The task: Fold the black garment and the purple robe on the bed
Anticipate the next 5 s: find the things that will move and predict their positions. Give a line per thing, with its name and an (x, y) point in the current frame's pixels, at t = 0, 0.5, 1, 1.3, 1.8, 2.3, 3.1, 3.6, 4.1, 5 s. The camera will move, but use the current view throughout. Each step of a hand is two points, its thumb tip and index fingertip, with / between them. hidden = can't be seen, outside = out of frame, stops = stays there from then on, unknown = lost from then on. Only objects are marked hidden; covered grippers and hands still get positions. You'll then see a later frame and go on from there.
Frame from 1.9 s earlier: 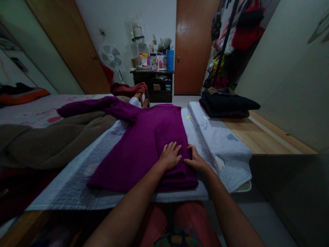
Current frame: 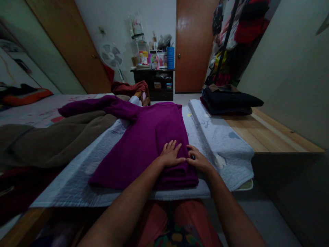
left hand: (185, 160)/(181, 145) (186, 162)/(180, 143) (173, 142)/(169, 135) (168, 133)/(165, 131) (169, 133)/(166, 126) (168, 133)/(165, 126) unknown
right hand: (187, 160)/(190, 161) (179, 140)/(176, 135) (179, 142)/(178, 135) (179, 142)/(178, 135) (172, 129)/(173, 123) (172, 130)/(174, 124) unknown

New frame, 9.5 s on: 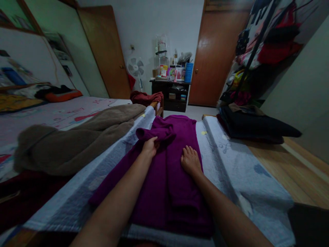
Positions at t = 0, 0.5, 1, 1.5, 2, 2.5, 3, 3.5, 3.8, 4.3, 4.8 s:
purple fleece robe: (163, 156) (165, 157) (163, 160) (165, 160) (165, 160) (169, 161) (176, 159) stops
left hand: (158, 138)/(158, 137) (177, 168)/(182, 156) (133, 163)/(135, 155) (127, 169)/(132, 159) (126, 177)/(128, 170) (137, 176)/(141, 168) (159, 200)/(167, 182) (164, 187)/(159, 170) (166, 187)/(160, 170) (165, 186)/(160, 170) (163, 187)/(160, 172)

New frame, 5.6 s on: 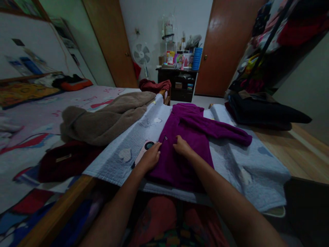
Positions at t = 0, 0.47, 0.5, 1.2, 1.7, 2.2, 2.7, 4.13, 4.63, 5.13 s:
purple fleece robe: (185, 141) (185, 141) (185, 141) (187, 141) (187, 141) (187, 141) (187, 141) (185, 136) (184, 134) (184, 132)
left hand: (159, 152)/(162, 144) (169, 161)/(168, 150) (169, 161)/(168, 150) (173, 158)/(174, 148) (174, 135)/(175, 128) (174, 123)/(175, 118) (175, 125)/(175, 120) (176, 110)/(175, 111) unknown
right hand: (175, 145)/(175, 139) (177, 146)/(178, 138) (177, 147)/(178, 138) (180, 163)/(179, 153) (184, 139)/(181, 136) (211, 120)/(211, 119) (216, 123)/(216, 121) (182, 122)/(184, 118) stops

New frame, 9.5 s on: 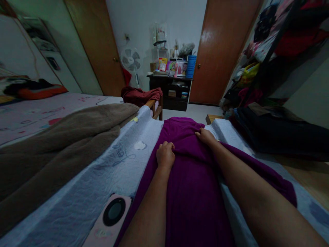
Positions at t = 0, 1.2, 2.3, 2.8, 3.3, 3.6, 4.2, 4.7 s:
left hand: (169, 150)/(174, 149) (167, 145)/(172, 140) (171, 147)/(174, 143) (171, 147)/(174, 143) (171, 147)/(174, 143) (171, 147)/(175, 143) (172, 147)/(172, 141) (172, 148)/(168, 142)
right hand: (197, 131)/(199, 132) (219, 143)/(222, 143) (271, 166)/(263, 160) (255, 159)/(252, 154) (206, 147)/(209, 140) (201, 151)/(206, 146) (181, 140)/(186, 135) (178, 137)/(182, 132)

